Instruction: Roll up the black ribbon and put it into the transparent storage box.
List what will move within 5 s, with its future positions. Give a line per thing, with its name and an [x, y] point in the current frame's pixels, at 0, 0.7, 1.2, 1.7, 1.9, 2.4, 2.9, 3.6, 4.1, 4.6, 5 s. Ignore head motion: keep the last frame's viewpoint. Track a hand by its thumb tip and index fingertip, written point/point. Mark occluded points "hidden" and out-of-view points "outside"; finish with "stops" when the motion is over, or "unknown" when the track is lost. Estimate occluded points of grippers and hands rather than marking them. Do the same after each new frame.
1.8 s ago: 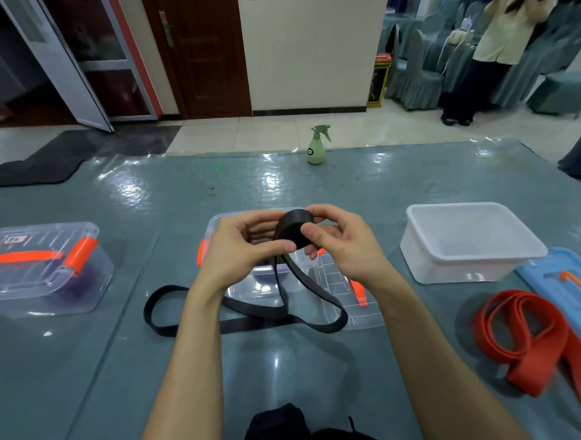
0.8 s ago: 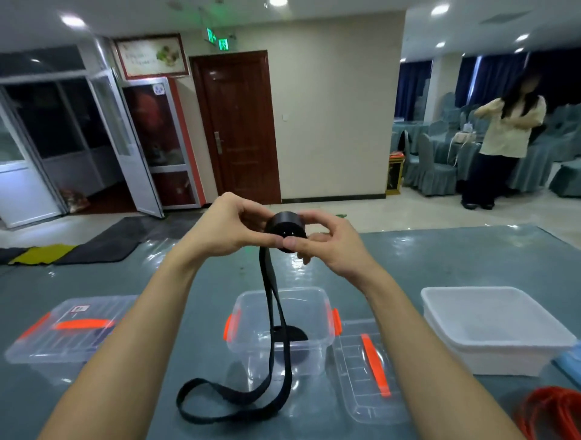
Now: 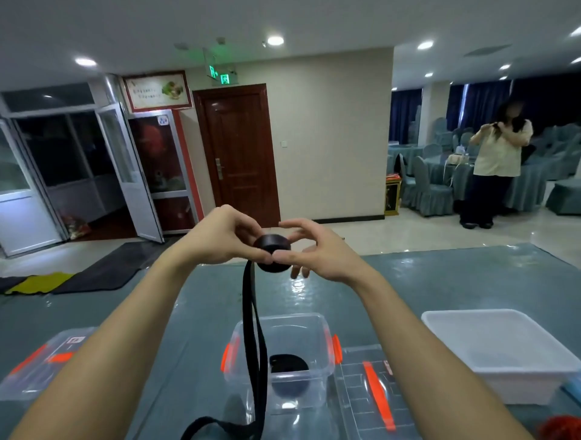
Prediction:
black ribbon: [271, 255] [279, 240] [283, 236] [284, 240] [279, 254] [283, 240] [280, 260] [277, 258] [274, 276] [269, 284] [267, 287]
left hand: [273, 258]/[271, 244] [275, 244]/[273, 228] [278, 243]/[277, 228] [278, 248]/[277, 232] [278, 257]/[276, 243] [274, 255]/[277, 235] [273, 266]/[276, 246] [270, 266]/[273, 248] [269, 280]/[273, 262] [265, 288]/[267, 274] [266, 293]/[267, 278]
right hand: [275, 257]/[280, 233] [288, 246]/[288, 234] [292, 238]/[293, 233] [286, 245]/[293, 239] [281, 263]/[283, 248] [288, 243]/[290, 236] [283, 260]/[285, 251] [282, 259]/[283, 251] [274, 278]/[281, 268] [272, 286]/[279, 275] [271, 295]/[279, 282]

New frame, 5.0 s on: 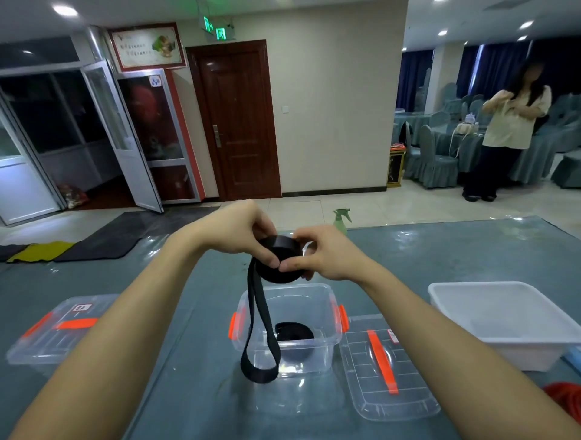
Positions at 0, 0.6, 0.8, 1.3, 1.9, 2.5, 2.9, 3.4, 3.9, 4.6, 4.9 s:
black ribbon: [278, 259] [278, 269] [280, 270] [282, 260] [280, 263] [279, 278] [274, 284] [286, 258] [275, 286] [284, 257] [287, 252]
left hand: [278, 265]/[278, 250] [272, 275]/[273, 262] [275, 273]/[273, 261] [276, 262]/[276, 244] [276, 265]/[278, 244] [274, 281]/[274, 267] [273, 284]/[274, 271] [270, 265]/[270, 246] [274, 288]/[271, 274] [267, 236]/[266, 228] [268, 236]/[270, 225]
right hand: [282, 267]/[290, 254] [283, 278]/[285, 247] [280, 278]/[287, 267] [287, 267]/[288, 253] [283, 269]/[288, 260] [285, 290]/[289, 259] [276, 293]/[286, 284] [290, 269]/[291, 263] [284, 295]/[289, 284] [286, 264]/[288, 259] [289, 257]/[289, 258]

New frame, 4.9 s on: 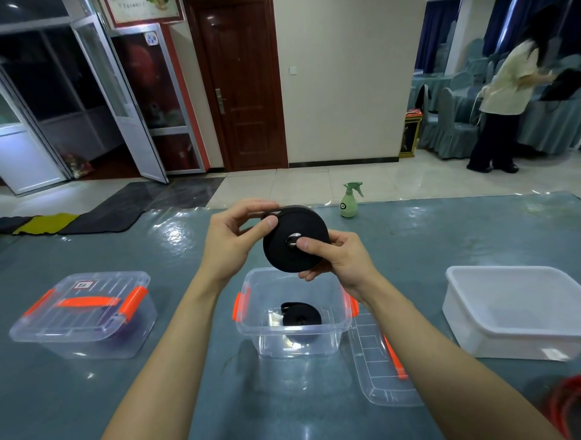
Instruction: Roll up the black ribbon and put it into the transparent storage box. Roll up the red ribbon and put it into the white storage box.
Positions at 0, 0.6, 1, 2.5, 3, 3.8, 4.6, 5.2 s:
black ribbon: [295, 239] [299, 252] [302, 253] [298, 315] [304, 319] [300, 315] stops
transparent lid with orange handle: [386, 359] [386, 359] [386, 359] [386, 359] [395, 345] [323, 279] [293, 295] [293, 295]
left hand: [273, 219]/[275, 206] [280, 231]/[275, 225] [291, 253]/[282, 237] [294, 321]/[281, 309] [292, 316]/[287, 308] [277, 266]/[269, 253] [247, 301]/[242, 297] [247, 301]/[243, 299]
right hand: [297, 244]/[297, 243] [301, 256]/[301, 258] [304, 254]/[302, 259] [298, 315]/[310, 303] [390, 348]/[397, 353] [333, 280]/[335, 265] [342, 294]/[349, 281] [346, 295]/[343, 282]

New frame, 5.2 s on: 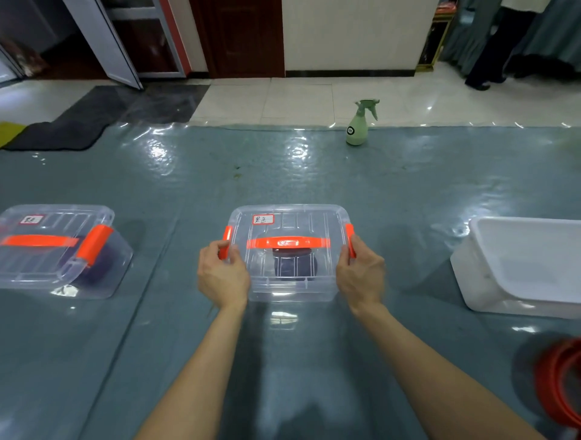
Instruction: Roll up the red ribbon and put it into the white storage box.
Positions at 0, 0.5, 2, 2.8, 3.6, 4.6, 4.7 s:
red ribbon: [560, 386] [560, 386] outside [501, 375] [484, 377] [517, 395] [511, 391]
left hand: [233, 247]/[228, 245] [249, 254]/[225, 241] [563, 379]/[549, 361] [483, 405]/[457, 349] [553, 408]/[521, 372] [562, 423]/[548, 403] [552, 428]/[543, 400]
right hand: [351, 247]/[348, 230] [359, 264]/[358, 256] outside [572, 413]/[548, 386] outside outside outside

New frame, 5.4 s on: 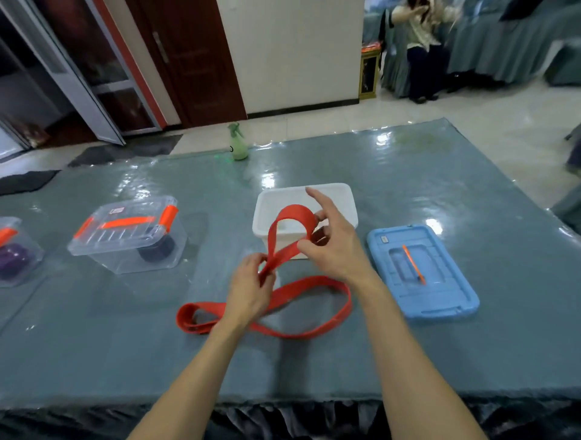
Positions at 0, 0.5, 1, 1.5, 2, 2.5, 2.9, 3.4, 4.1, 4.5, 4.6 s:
red ribbon: [277, 281] [170, 210] [182, 175] [212, 262] [254, 286] [253, 284] [257, 280] [246, 279] [246, 269] [259, 266] [265, 260]
left hand: [271, 272]/[272, 266] [203, 155]/[194, 122] [199, 121]/[204, 78] [226, 207]/[244, 177] [273, 252]/[278, 218] [278, 233]/[278, 209] [280, 234]/[284, 216] [274, 235]/[286, 202] [273, 208]/[273, 183] [291, 246]/[286, 217] [278, 230]/[272, 213]
right hand: [302, 242]/[305, 195] [244, 53]/[257, 66] [225, 26]/[240, 63] [280, 185]/[283, 209] [301, 198]/[292, 192] [313, 219]/[301, 218] [288, 256]/[291, 210] [295, 232]/[308, 215] [293, 203]/[291, 186] [308, 174]/[312, 158] [306, 149]/[312, 134]

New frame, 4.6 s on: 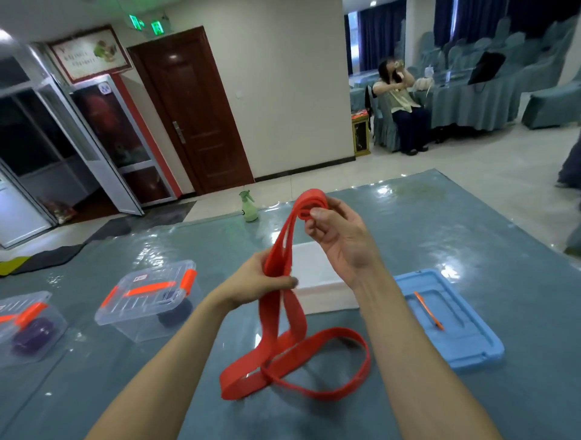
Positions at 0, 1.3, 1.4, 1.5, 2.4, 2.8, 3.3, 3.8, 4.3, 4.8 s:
red ribbon: [283, 313] [297, 333] [299, 332] [298, 334] [274, 329] [275, 327] [289, 322] [292, 322] [285, 323] [276, 309]
left hand: [293, 284]/[286, 269] [319, 288]/[315, 265] [321, 291]/[321, 269] [320, 286]/[320, 267] [307, 284]/[309, 268] [304, 274]/[307, 252] [313, 265]/[313, 234] [309, 276]/[304, 239] [308, 272]/[304, 237] [301, 261]/[288, 237]
right hand: [311, 214]/[315, 201] [327, 284]/[331, 272] [329, 285]/[333, 271] [329, 287]/[332, 269] [325, 288]/[318, 280] [318, 280]/[322, 259] [325, 262]/[324, 245] [311, 273]/[318, 251] [318, 271]/[322, 247] [299, 253]/[300, 234]

